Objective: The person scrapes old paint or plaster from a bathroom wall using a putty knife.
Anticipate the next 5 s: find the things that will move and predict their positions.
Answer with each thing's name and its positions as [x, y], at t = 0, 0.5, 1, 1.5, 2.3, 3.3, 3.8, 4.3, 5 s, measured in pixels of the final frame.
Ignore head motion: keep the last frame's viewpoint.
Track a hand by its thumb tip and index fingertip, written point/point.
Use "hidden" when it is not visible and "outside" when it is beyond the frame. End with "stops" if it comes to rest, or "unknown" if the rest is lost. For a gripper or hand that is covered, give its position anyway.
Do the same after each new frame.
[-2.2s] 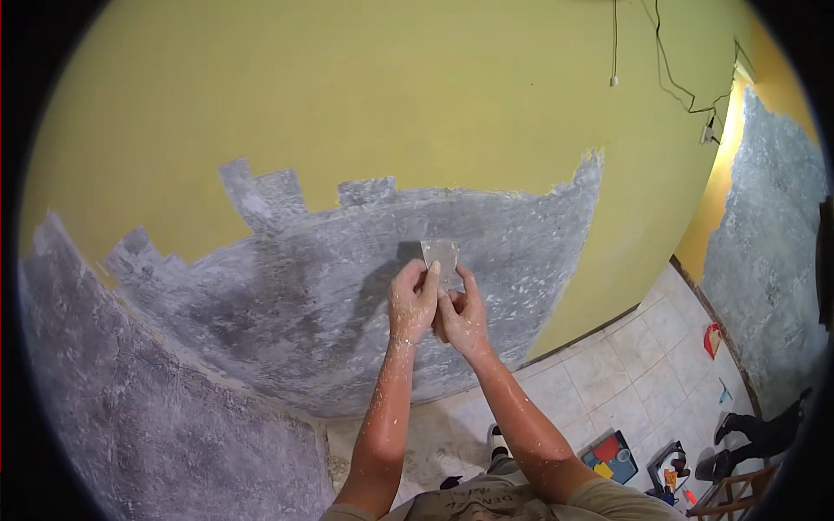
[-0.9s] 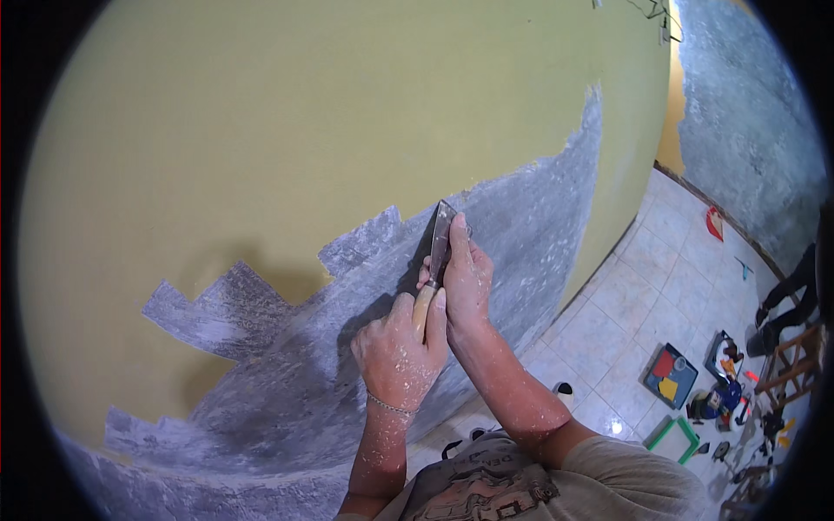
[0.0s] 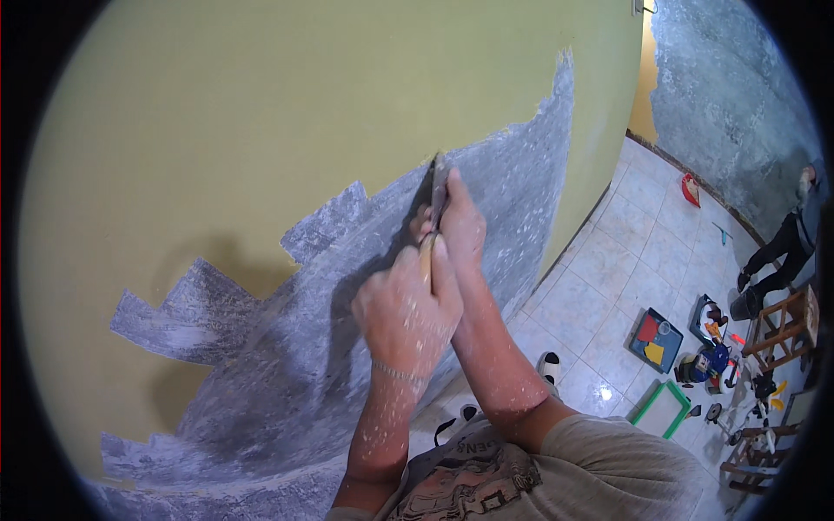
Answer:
metal putty knife with wooden handle: [434, 219] [418, 238] [434, 223] [448, 214] [456, 205] [462, 204] [476, 192] [478, 187] [499, 206]
left hand: [436, 250]/[421, 283] [427, 255]/[412, 290] [440, 250]/[423, 285] [452, 245]/[435, 281] [463, 234]/[447, 267] [476, 220]/[460, 254] [484, 216]/[469, 251] [489, 202]/[471, 238] [503, 237]/[491, 251]
right hand: [455, 174]/[430, 207] [442, 180]/[420, 213] [455, 173]/[432, 201] [457, 170]/[439, 197] [467, 161]/[451, 189] [478, 157]/[457, 182] [482, 150]/[463, 174] [486, 147]/[468, 171] [519, 183]/[492, 199]

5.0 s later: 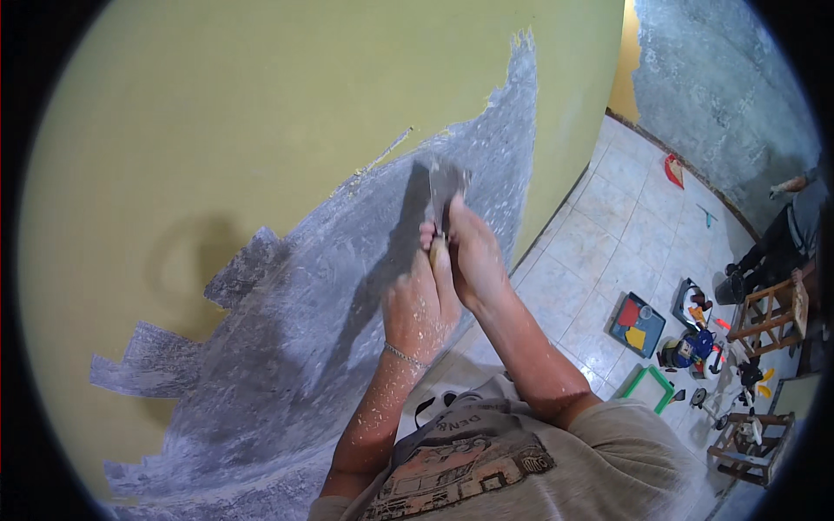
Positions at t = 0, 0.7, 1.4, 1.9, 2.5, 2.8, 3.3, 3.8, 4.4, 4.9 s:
metal putty knife with wooden handle: [443, 216] [397, 216] [388, 229] [378, 227] [398, 235] [380, 206] [409, 237] [418, 205] [425, 196] [431, 191]
left hand: [445, 253]/[437, 264] [385, 209]/[410, 207] [365, 215]/[395, 216] [359, 213]/[389, 217] [383, 234]/[404, 232] [440, 292]/[436, 295] [438, 300]/[439, 294] [399, 187]/[424, 196] [408, 180]/[432, 193] [412, 171]/[436, 184]
right hand: [466, 189]/[437, 208] [416, 232]/[415, 245] [406, 241]/[406, 254] [394, 241]/[395, 260] [423, 234]/[429, 254] [409, 195]/[420, 195] [414, 241]/[425, 243] [427, 216]/[438, 249] [437, 206]/[443, 241] [441, 204]/[453, 238]

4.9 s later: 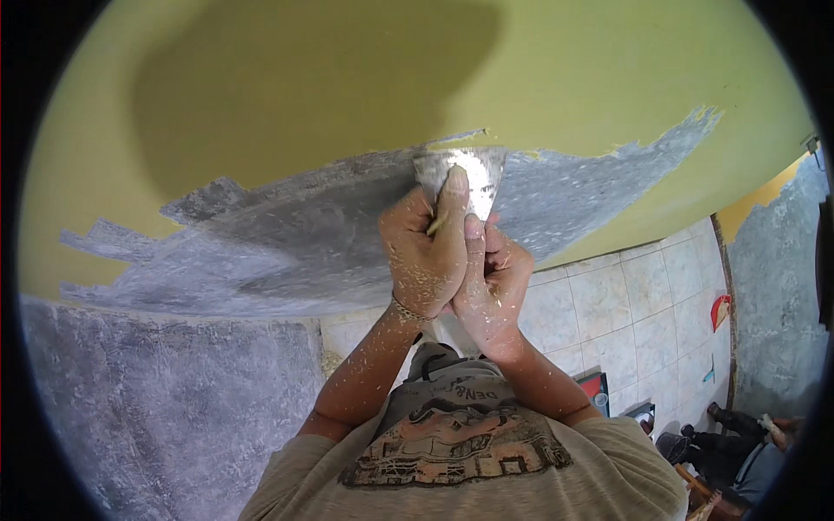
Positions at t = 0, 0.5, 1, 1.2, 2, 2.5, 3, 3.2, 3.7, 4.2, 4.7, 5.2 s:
metal putty knife with wooden handle: [467, 202] [481, 200] [484, 195] [476, 198] [484, 186] [593, 323] [574, 234] [602, 211] [604, 252] [479, 219] [493, 210] [503, 206]
left hand: [455, 169]/[478, 196] [476, 175]/[496, 196] [465, 173]/[484, 202] [461, 170]/[483, 199] [426, 295]/[415, 302] [459, 294]/[452, 300] [475, 268]/[479, 271] [512, 247]/[519, 248] [472, 273]/[488, 260] [481, 231]/[500, 234] [475, 185]/[494, 221] [484, 180]/[498, 228]
right hand: [467, 223]/[456, 264] [483, 224]/[465, 258] [477, 223]/[465, 255] [476, 224]/[465, 254] [485, 189]/[503, 211] [584, 333]/[584, 336] [574, 247]/[582, 232] [601, 237]/[616, 188] [601, 267]/[589, 255] [492, 251]/[516, 191] [497, 239]/[527, 177] [509, 236]/[534, 177]

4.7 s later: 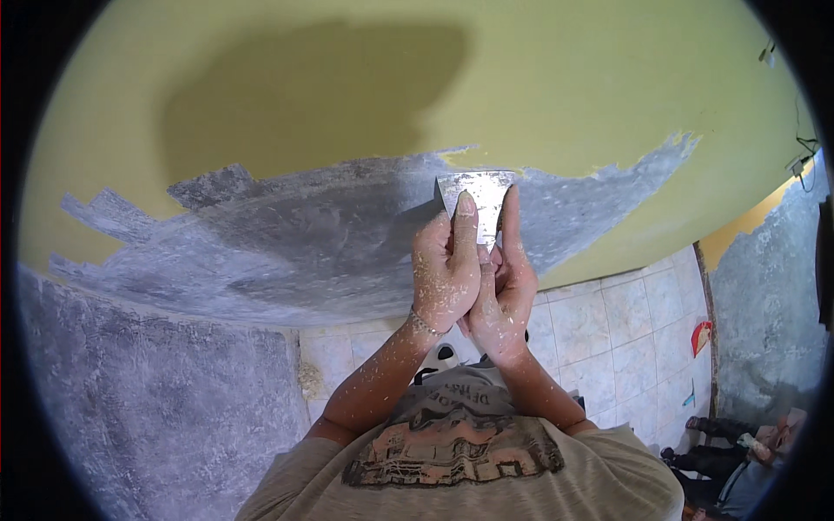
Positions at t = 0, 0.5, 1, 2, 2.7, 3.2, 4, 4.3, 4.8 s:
metal putty knife with wooden handle: [480, 224] [489, 221] [484, 212] [496, 215] [499, 220] stops
left hand: [465, 199]/[480, 235] [473, 195]/[483, 241] [465, 188]/[473, 242] [478, 188]/[486, 237] [478, 197]/[491, 240] [483, 191]/[495, 238] [485, 180]/[490, 233] [482, 179]/[490, 234] [488, 184]/[500, 236]
right hand: [482, 251]/[513, 196] [493, 248]/[520, 195] [487, 244]/[519, 187] [500, 245]/[525, 193] [502, 243]/[532, 190] [505, 247]/[528, 195] [505, 234]/[535, 180] [505, 236]/[533, 183] [508, 243]/[533, 184]

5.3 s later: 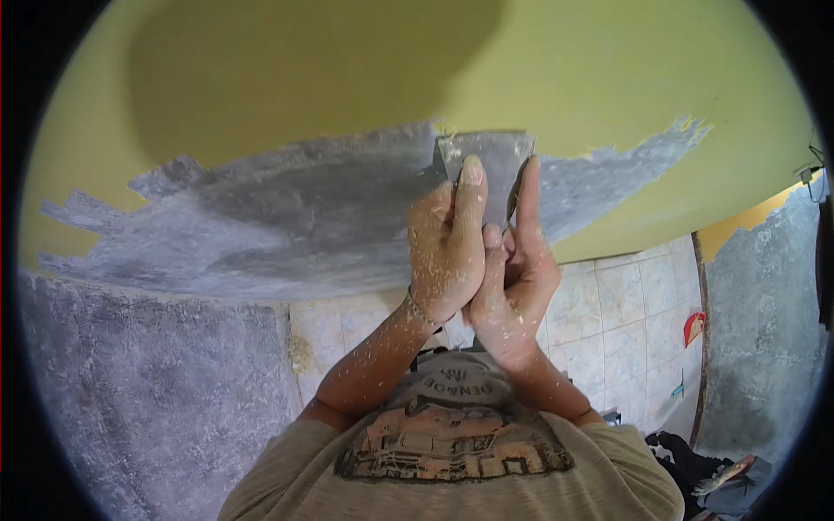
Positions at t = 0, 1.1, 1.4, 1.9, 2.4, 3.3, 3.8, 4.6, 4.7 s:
metal putty knife with wooden handle: [493, 198] [489, 207] [541, 235] [617, 244] [527, 236] [432, 196] [430, 199] [434, 184] [437, 185]
left hand: [475, 167]/[483, 218] [473, 189]/[475, 231] [423, 266]/[420, 266] [370, 392]/[370, 394] [412, 272]/[421, 278] [420, 168]/[448, 178] [421, 167]/[443, 191] [421, 154]/[441, 188] [421, 151]/[442, 185]
right hand: [497, 228]/[530, 168] [498, 233]/[535, 180] [545, 257]/[573, 193] [625, 267]/[622, 213] [515, 244]/[510, 260] [438, 230]/[466, 167] [438, 227]/[467, 161] [440, 217]/[470, 150] [442, 214]/[471, 144]

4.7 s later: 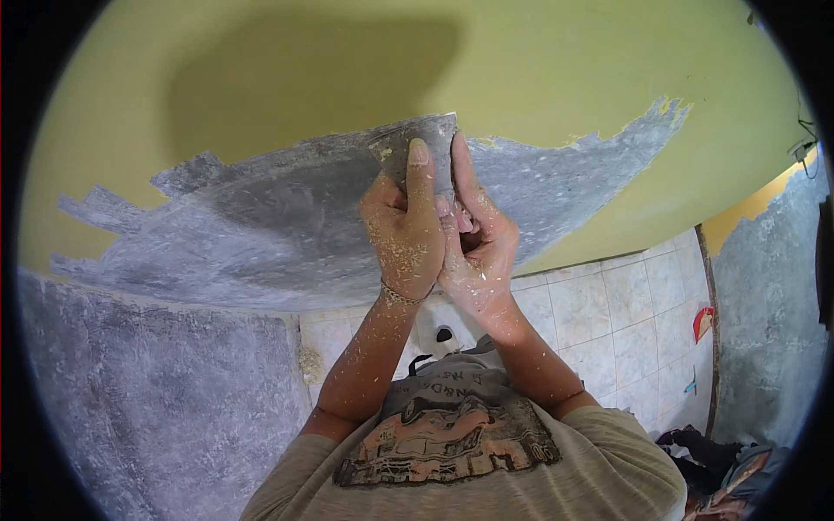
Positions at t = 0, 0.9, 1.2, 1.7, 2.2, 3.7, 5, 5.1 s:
metal putty knife with wooden handle: [433, 180] [423, 178] [444, 180] [500, 168] [451, 162] [500, 201] [476, 175] [492, 173]
left hand: [416, 150]/[437, 181] [406, 150]/[430, 178] [429, 155]/[456, 177] [505, 232]/[516, 241] [398, 349]/[391, 353] [474, 178]/[504, 186] [448, 175]/[487, 166] [456, 179]/[491, 167]
right hand: [439, 207]/[461, 141] [433, 204]/[452, 146] [459, 208]/[470, 146] [512, 177]/[450, 130] [496, 183]/[432, 136] [517, 218]/[515, 215] [502, 191]/[511, 194] [510, 192]/[519, 196]

